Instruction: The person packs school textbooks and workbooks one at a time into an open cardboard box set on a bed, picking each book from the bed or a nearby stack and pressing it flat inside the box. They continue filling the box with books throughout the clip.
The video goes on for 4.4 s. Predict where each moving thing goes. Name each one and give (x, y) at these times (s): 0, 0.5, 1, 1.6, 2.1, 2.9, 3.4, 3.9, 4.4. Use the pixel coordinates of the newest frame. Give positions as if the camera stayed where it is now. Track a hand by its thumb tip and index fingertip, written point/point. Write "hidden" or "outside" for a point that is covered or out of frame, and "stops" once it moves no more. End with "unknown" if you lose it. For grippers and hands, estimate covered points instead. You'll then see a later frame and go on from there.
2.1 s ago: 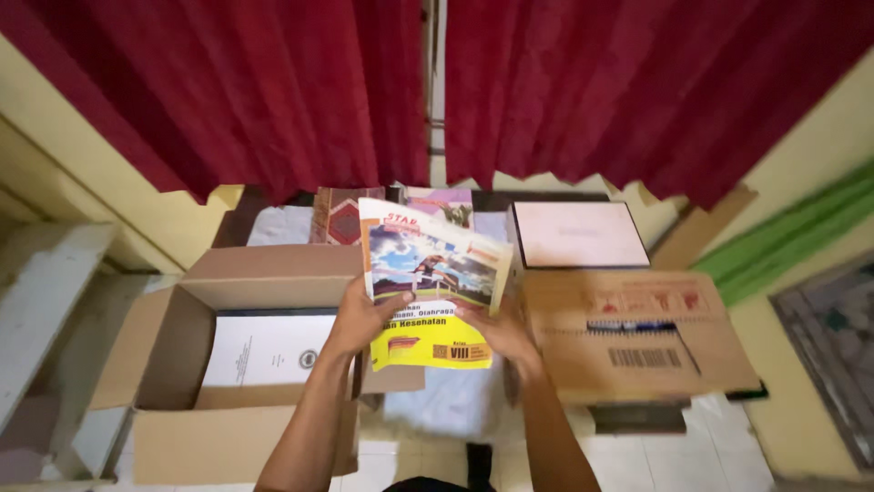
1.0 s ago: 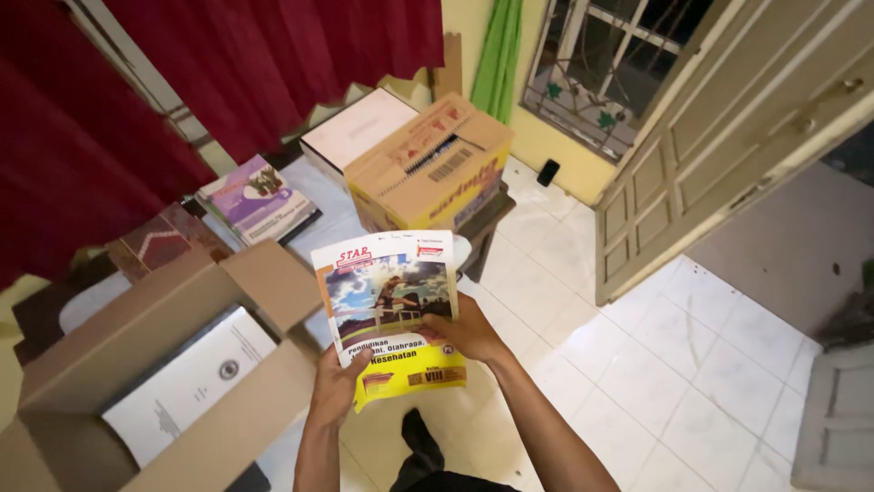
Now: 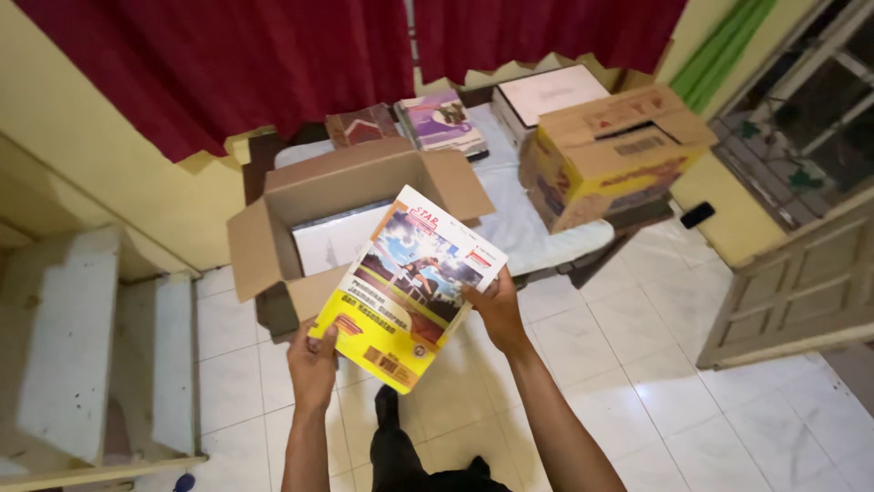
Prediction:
yellow sports workbook with hurdler cover: (407, 290) (355, 208) (365, 244) (363, 248) (365, 246) (361, 235) stops
left hand: (333, 327)/(331, 318) (282, 217)/(278, 197) (332, 236)/(323, 225) (336, 247)/(358, 232) (326, 260)/(362, 239) (365, 228)/(365, 208) (431, 166)/(428, 157) (429, 115)/(434, 113) (442, 137)/(420, 126)
right hand: (463, 287)/(475, 257) (421, 212)/(428, 198) (413, 239)/(428, 229) (420, 248)/(425, 237) (410, 255)/(421, 249) (401, 226)/(402, 211) (477, 183)/(470, 177) (484, 133)/(482, 132) (458, 135)/(459, 138)

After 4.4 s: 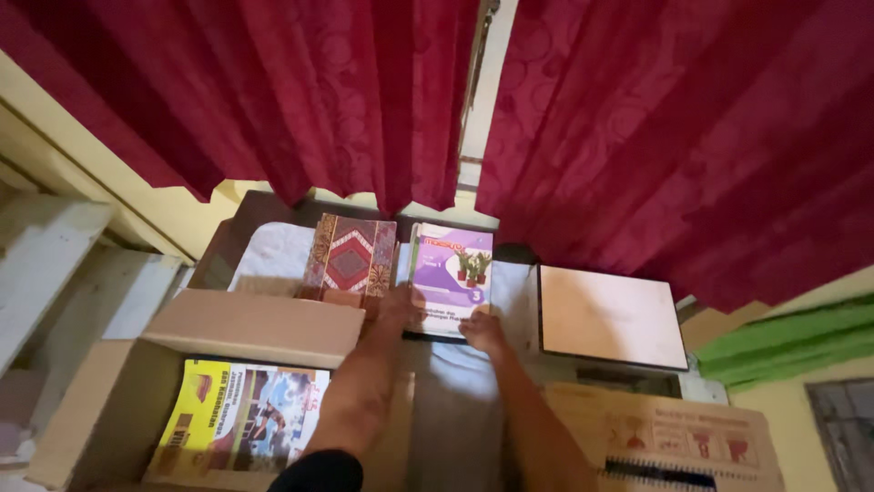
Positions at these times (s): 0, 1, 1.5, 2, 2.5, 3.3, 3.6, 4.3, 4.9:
purple Maestro workbook: (452, 279) (452, 276) (462, 281) (463, 273) (470, 328) (486, 367) (475, 360) outside outside
left hand: (433, 307)/(418, 277) (425, 306)/(413, 292) (451, 298)/(435, 294) (446, 345)/(438, 333) (462, 395)/(454, 371) (455, 367)/(453, 372) (467, 406)/(454, 375) outside outside
right hand: (448, 320)/(451, 322) (452, 331)/(460, 326) (464, 318)/(481, 308) (493, 299)/(486, 276) (514, 352)/(504, 327) (528, 398)/(523, 367) (522, 385)/(515, 365) outside outside

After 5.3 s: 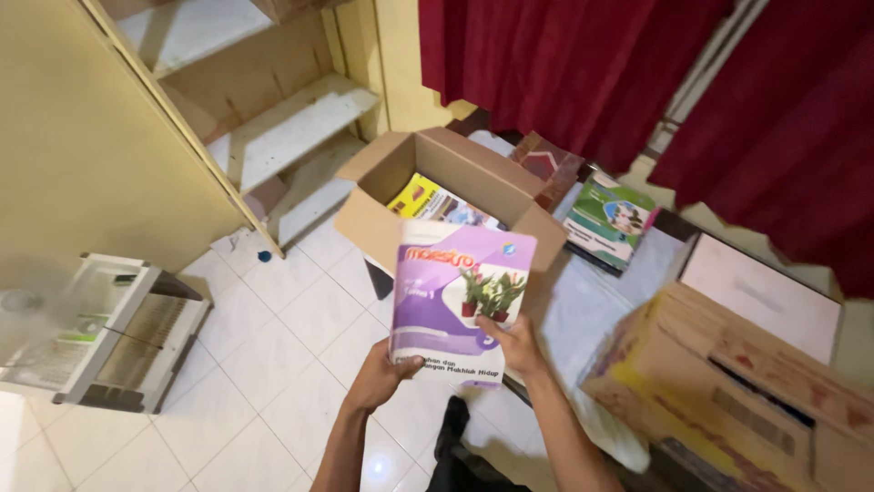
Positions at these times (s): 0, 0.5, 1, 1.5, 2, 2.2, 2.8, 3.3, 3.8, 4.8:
purple Maestro workbook: (459, 303) (449, 213) (438, 206) (438, 220) (446, 234) (444, 233) (442, 230) stops
left hand: (422, 358)/(422, 344) (382, 227)/(377, 216) (386, 150)/(387, 135) (416, 165)/(418, 162) (423, 185)/(419, 177) (429, 200)/(429, 171) (440, 208)/(438, 183) (424, 218)/(428, 199) (420, 221)/(425, 213) (522, 331)/(524, 330)
right hand: (479, 321)/(476, 312) (508, 205)/(510, 191) (487, 226)/(490, 225) (471, 240)/(480, 232) (447, 262)/(459, 265) (447, 274)/(455, 276) (451, 272)/(459, 271) (450, 241)/(456, 234) (493, 220)/(493, 217) (602, 292)/(597, 286)

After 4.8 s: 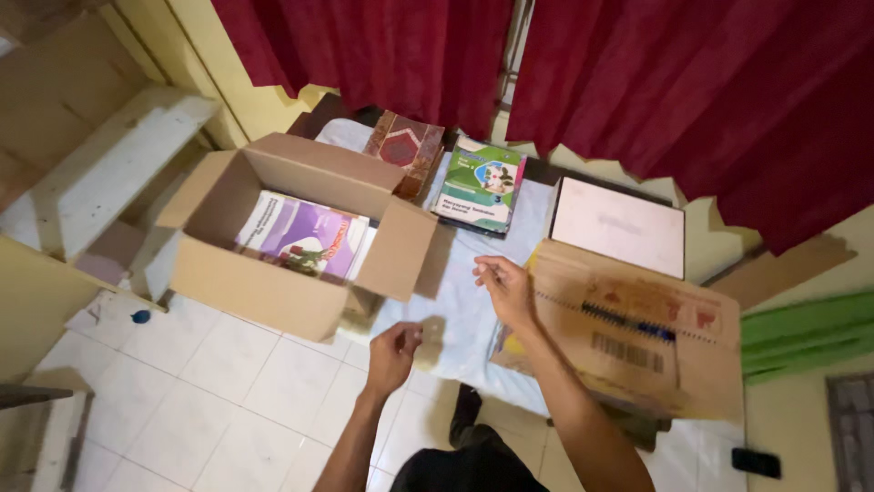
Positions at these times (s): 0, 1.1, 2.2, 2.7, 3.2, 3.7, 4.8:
green Maestro workbook: (481, 184) (484, 185) (499, 175) (498, 178) (503, 178) (511, 184) (496, 182)
left hand: (417, 332)/(420, 329) (472, 214)/(439, 196) (472, 204)/(467, 190) (473, 230)/(463, 197) (483, 195)/(481, 189) (501, 201)/(484, 186) (467, 200)/(470, 198)
right hand: (482, 269)/(477, 263) (502, 231)/(507, 230) (517, 191)/(525, 183) (523, 194)/(525, 177) (524, 193)/(522, 183) (523, 198)/(522, 192) (516, 198)/(513, 189)

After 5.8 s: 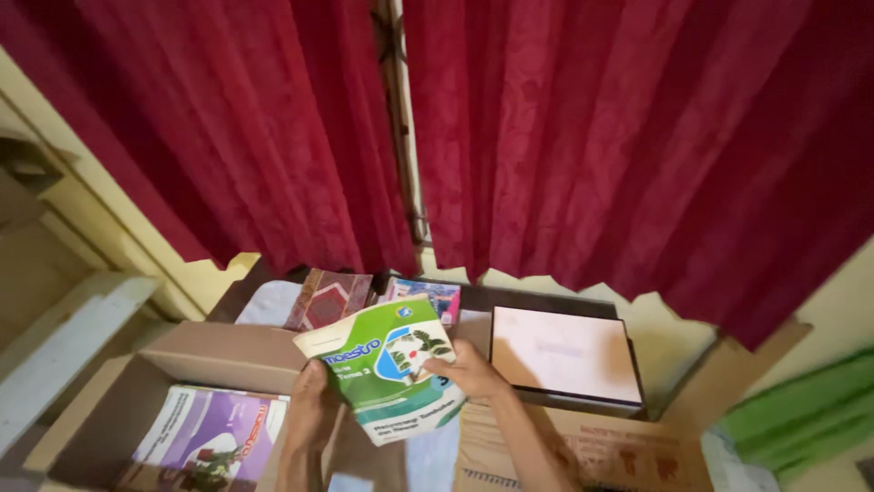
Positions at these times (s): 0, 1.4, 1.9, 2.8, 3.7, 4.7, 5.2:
green Maestro workbook: (385, 369) (416, 476) outside outside outside outside outside
left hand: (316, 360)/(343, 360) (375, 455)/(393, 445) outside outside (42, 473)/(81, 489) outside outside
right hand: (427, 366)/(423, 361) outside outside outside outside outside outside

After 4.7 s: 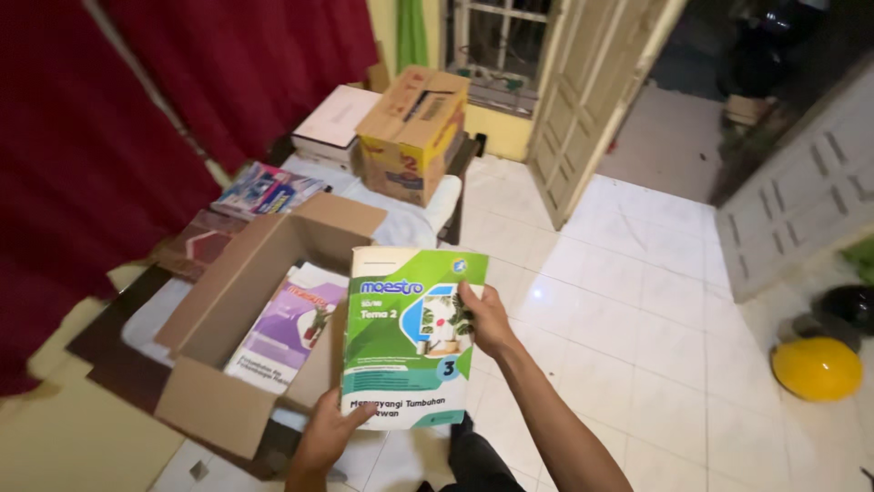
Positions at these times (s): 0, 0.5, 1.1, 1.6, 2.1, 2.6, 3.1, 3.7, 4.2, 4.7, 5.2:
green Maestro workbook: (411, 336) (387, 323) (287, 297) (283, 321) (291, 333) (291, 333) (293, 333) (292, 331) (286, 330) (285, 309) (285, 309)
left hand: (375, 407)/(375, 392) (337, 379)/(333, 357) (241, 341)/(236, 330) (247, 337)/(248, 330) (269, 350)/(262, 321) (278, 323)/(281, 327) (287, 329)/(294, 310) (285, 320)/(286, 320) (286, 317)/(281, 314) (305, 278)/(303, 271) (337, 257)/(336, 249)
right hand: (464, 283)/(450, 286) (431, 284)/(426, 282) (331, 271)/(342, 242) (331, 297)/(335, 261) (342, 300)/(342, 282) (341, 302)/(347, 287) (345, 300)/(348, 289) (345, 301)/(348, 297) (327, 292)/(326, 280) (341, 280)/(337, 276) (429, 255)/(425, 254)

